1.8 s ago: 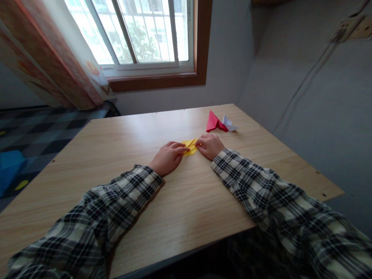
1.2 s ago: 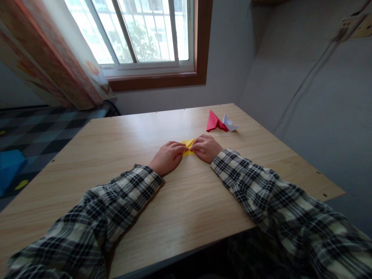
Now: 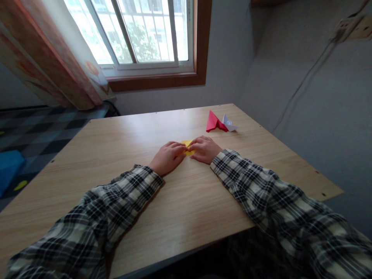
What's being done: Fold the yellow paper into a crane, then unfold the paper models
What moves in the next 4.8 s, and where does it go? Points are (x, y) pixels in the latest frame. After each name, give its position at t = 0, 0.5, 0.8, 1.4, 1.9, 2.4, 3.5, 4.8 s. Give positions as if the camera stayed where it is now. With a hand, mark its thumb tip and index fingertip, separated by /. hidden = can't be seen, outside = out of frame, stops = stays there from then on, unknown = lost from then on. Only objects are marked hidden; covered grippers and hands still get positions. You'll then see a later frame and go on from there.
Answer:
yellow origami paper: (188, 148) (188, 148) (188, 148) (187, 148) (187, 151) (188, 149) (191, 155) (191, 153)
left hand: (185, 154)/(190, 152) (184, 152)/(188, 151) (186, 154)/(191, 153) (186, 155)/(189, 154) (178, 150)/(184, 147) (183, 151)/(187, 150) (190, 153)/(190, 156) (181, 149)/(180, 152)
right hand: (191, 157)/(188, 151) (192, 154)/(189, 151) (191, 153)/(189, 151) (192, 152)/(188, 151) (191, 156)/(185, 143) (193, 147)/(191, 147) (193, 142)/(198, 146) (197, 140)/(204, 145)

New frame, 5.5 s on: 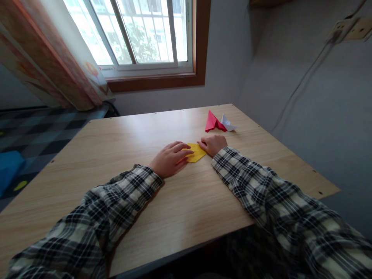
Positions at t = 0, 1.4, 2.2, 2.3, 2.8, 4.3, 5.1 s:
left hand: (188, 159)/(194, 154) (186, 155)/(186, 156) (185, 154)/(187, 151) (184, 154)/(188, 150) (184, 155)/(190, 153) stops
right hand: (198, 142)/(204, 145) (189, 153)/(192, 154) (191, 150)/(195, 152) (191, 150)/(195, 151) (192, 150)/(195, 151) (199, 148)/(192, 148) (197, 148)/(191, 149)

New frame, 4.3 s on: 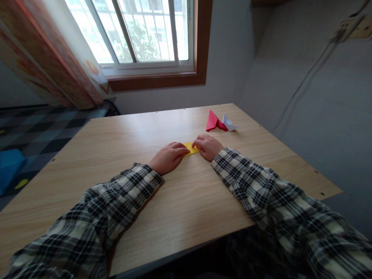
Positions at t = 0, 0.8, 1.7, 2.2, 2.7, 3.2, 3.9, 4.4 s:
right hand: (200, 147)/(192, 148) (198, 147)/(192, 149) (198, 149)/(192, 152) (197, 150)/(192, 153) (197, 152)/(190, 155) (197, 152)/(190, 154) (196, 150)/(190, 152) (197, 149)/(192, 150)

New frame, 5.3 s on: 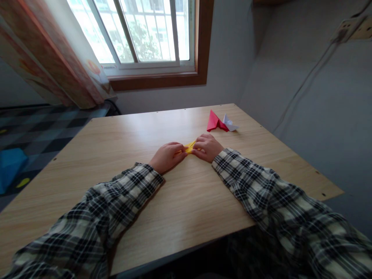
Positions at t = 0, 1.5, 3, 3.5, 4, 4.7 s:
left hand: (187, 153)/(185, 156) (188, 157)/(193, 155) stops
right hand: (191, 151)/(194, 152) (195, 148)/(191, 145) (191, 149)/(192, 148) (194, 149)/(193, 148) (193, 151)/(190, 151) (195, 156)/(191, 156)

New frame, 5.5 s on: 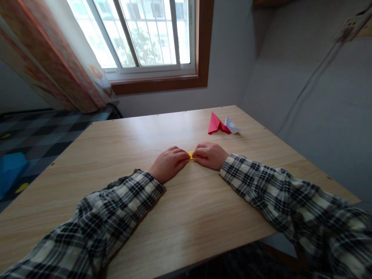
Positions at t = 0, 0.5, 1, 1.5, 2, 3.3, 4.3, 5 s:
yellow origami paper: (191, 156) (191, 156) (190, 158) (187, 149) (194, 145) (190, 156) (186, 156) (188, 152)
left hand: (189, 161)/(192, 160) (189, 160)/(191, 160) (187, 156)/(185, 158) (183, 149)/(177, 131) (186, 148)/(186, 147) (191, 155)/(197, 156) unknown
right hand: (194, 159)/(193, 159) (194, 157)/(192, 159) (193, 155)/(193, 156) (193, 149)/(195, 151) (194, 142)/(195, 144) (189, 153)/(189, 155) (187, 157)/(187, 153) (189, 155)/(189, 148)

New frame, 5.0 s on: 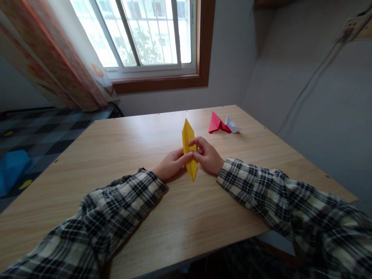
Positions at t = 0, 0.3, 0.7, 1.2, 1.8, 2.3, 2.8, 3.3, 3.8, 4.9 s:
yellow origami paper: (189, 150) (189, 147) (191, 151) (194, 159) (194, 160) (194, 159) (191, 153) stops
left hand: (194, 154)/(198, 154) (191, 151)/(197, 151) (193, 156)/(198, 160) (196, 163)/(199, 169) (197, 163)/(200, 169) (197, 163)/(201, 168) (196, 157)/(201, 161) (195, 157)/(197, 160) (193, 155)/(196, 156) (192, 155)/(196, 153)
right hand: (190, 153)/(190, 146) (189, 151)/(194, 132) (188, 152)/(186, 153) (188, 154)/(187, 160) (198, 138)/(194, 157) (192, 144)/(194, 159) (196, 137)/(197, 147) (191, 148)/(195, 148) (190, 148)/(188, 145) (192, 150)/(189, 149)

